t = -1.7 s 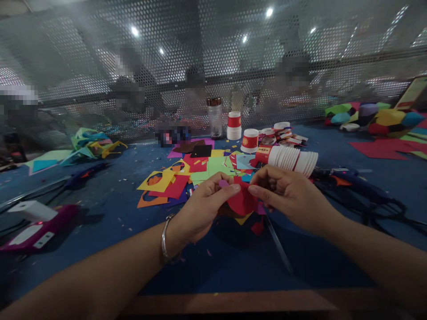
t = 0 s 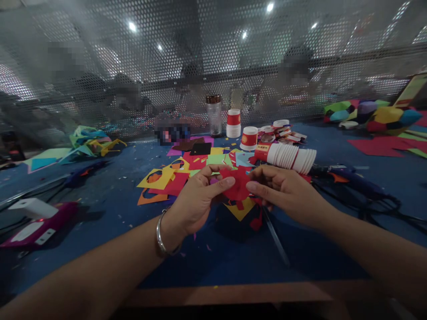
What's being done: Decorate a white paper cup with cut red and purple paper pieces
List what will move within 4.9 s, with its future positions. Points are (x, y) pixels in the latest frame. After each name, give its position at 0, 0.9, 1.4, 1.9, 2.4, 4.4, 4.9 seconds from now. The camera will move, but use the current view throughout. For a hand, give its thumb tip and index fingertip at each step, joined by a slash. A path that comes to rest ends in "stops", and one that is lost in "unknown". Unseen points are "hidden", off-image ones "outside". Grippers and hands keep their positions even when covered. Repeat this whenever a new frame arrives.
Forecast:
white paper cup base with red disc and colored petals: (237, 185) (237, 194) (229, 191) (226, 189) (226, 187) (233, 185) (238, 188)
left hand: (242, 179)/(229, 170) (245, 194)/(236, 180) (236, 186)/(228, 176) (231, 184)/(225, 173) (230, 184)/(224, 172) (231, 183)/(226, 176) (234, 188)/(230, 179)
right hand: (239, 188)/(247, 189) (247, 178)/(252, 179) (261, 175)/(259, 172) (256, 190)/(250, 191) (261, 193)/(255, 197) unknown

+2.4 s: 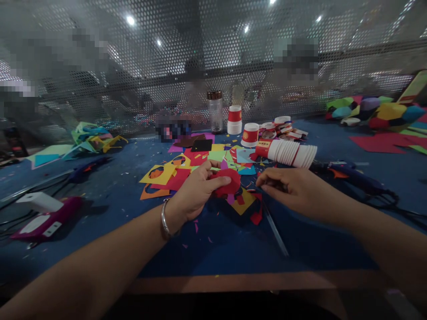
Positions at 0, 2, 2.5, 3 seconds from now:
white paper cup base with red disc and colored petals: (227, 182) (234, 179) (239, 182) (240, 183)
blue hot glue gun with orange trigger: (352, 175) hidden hidden (338, 179)
left hand: (231, 179)/(225, 167) (232, 178)/(227, 171) (235, 182)/(231, 174) (237, 184)/(233, 175)

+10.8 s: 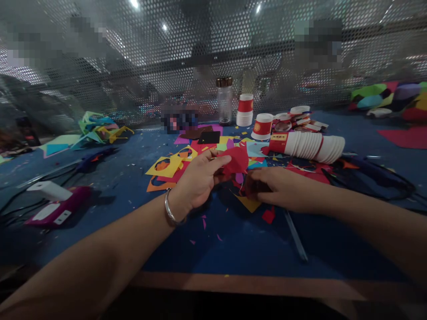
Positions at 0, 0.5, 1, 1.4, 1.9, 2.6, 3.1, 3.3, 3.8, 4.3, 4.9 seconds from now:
white paper cup base with red disc and colored petals: (234, 161) (234, 160) (233, 161) (239, 170) (241, 171) (243, 172) (250, 168) stops
small red paper petal: hidden hidden hidden (267, 164) (267, 164) (269, 150) (267, 155) (267, 155) (269, 153) (263, 162) (265, 160)
long translucent glue stick: (295, 232) (311, 231) (307, 225) stops
left hand: (233, 157)/(228, 155) (232, 156)/(227, 155) (233, 157)/(225, 156) (240, 165)/(234, 161) (242, 167)/(236, 162) (247, 168)/(239, 164) (244, 163)/(243, 162) (243, 162)/(243, 161) (240, 162)/(239, 162) (245, 164)/(238, 163) (241, 163)/(238, 161)
right hand: (259, 195)/(250, 197) (257, 195)/(252, 196) (256, 187)/(251, 183) (261, 167)/(270, 170) (265, 161)/(269, 165) (265, 159)/(270, 166) (260, 162)/(263, 167) (258, 166)/(263, 170) (265, 155)/(271, 163) (255, 167)/(267, 170) (260, 157)/(269, 168)

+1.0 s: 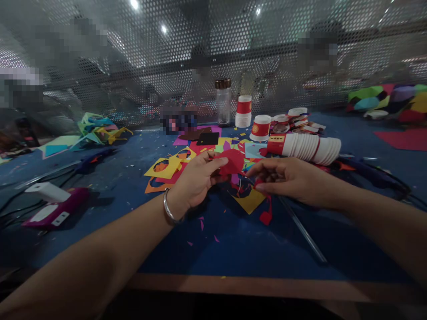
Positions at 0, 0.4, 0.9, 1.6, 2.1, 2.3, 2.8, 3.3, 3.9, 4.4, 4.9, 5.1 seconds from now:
white paper cup base with red disc and colored petals: (231, 163) (236, 172) (238, 173) (240, 174) (247, 170) (246, 168) (242, 170) (244, 171) (244, 169) (242, 163) (241, 172) (241, 176)
small red paper petal: hidden (264, 166) (264, 166) (265, 153) (264, 157) (263, 157) (265, 155) (259, 164) (261, 162) (263, 159) (267, 153) (260, 169)
left hand: (230, 159)/(223, 158) (237, 167)/(231, 163) (239, 169)/(234, 164) (244, 169)/(236, 166) (241, 165)/(240, 164) (240, 164)/(240, 163) (237, 164)/(236, 164) (242, 166)/(236, 165) (239, 165)/(235, 163) (236, 162)/(238, 161) (242, 166)/(235, 164) (248, 171)/(237, 165)
right hand: (252, 189)/(248, 185) (258, 169)/(267, 171) (261, 164)/(265, 167) (261, 161)/(267, 168) (256, 164)/(260, 169) (254, 168)/(260, 172) (260, 157)/(267, 165) (251, 169)/(263, 172) (256, 159)/(265, 169) (254, 167)/(262, 167) (265, 154)/(272, 162) (257, 165)/(264, 171)

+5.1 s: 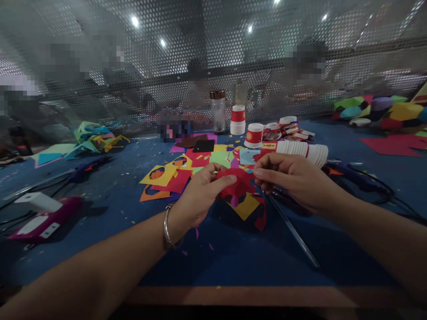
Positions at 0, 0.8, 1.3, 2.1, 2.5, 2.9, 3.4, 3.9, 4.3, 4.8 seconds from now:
left hand: (240, 177)/(230, 172) (246, 182)/(234, 179) (245, 183)/(234, 179) (246, 182)/(235, 179) (247, 182)/(234, 179) (243, 178)/(229, 169) (246, 183)/(230, 172) (249, 189)/(234, 176) (249, 188)/(235, 176) (230, 184)/(234, 179)
right hand: (248, 172)/(256, 177) (243, 181)/(255, 182) (243, 179)/(252, 181) (244, 180)/(250, 179) (243, 180)/(249, 177) (241, 181)/(246, 176) (242, 182)/(249, 178) (242, 180)/(248, 181) (243, 179)/(249, 183) (250, 164)/(255, 179)

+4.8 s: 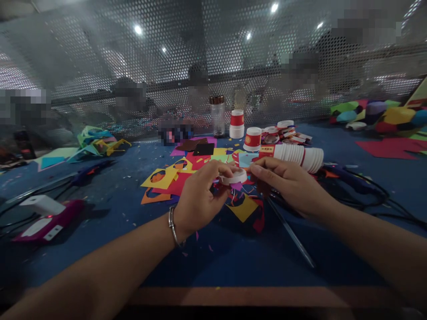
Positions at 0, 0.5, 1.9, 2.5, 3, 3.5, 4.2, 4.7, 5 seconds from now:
white paper cup base with red disc and colored petals: (233, 177) (242, 186) (232, 171) (235, 174) (233, 172) (232, 171) (233, 169) (233, 170) (233, 175)
left hand: (229, 186)/(232, 182) (231, 190)/(239, 197) (241, 174)/(229, 171) (245, 177)/(235, 171) (241, 177)/(228, 170) (241, 175)/(228, 168) (238, 174)/(224, 169) (238, 179)/(224, 166) (243, 183)/(231, 170)
right hand: (247, 168)/(253, 182) (243, 177)/(248, 183) (238, 192)/(244, 192) (242, 193)/(248, 195) (241, 192)/(248, 194) (239, 192)/(247, 193) (240, 186)/(250, 187) (244, 180)/(252, 181) (247, 178)/(253, 179)

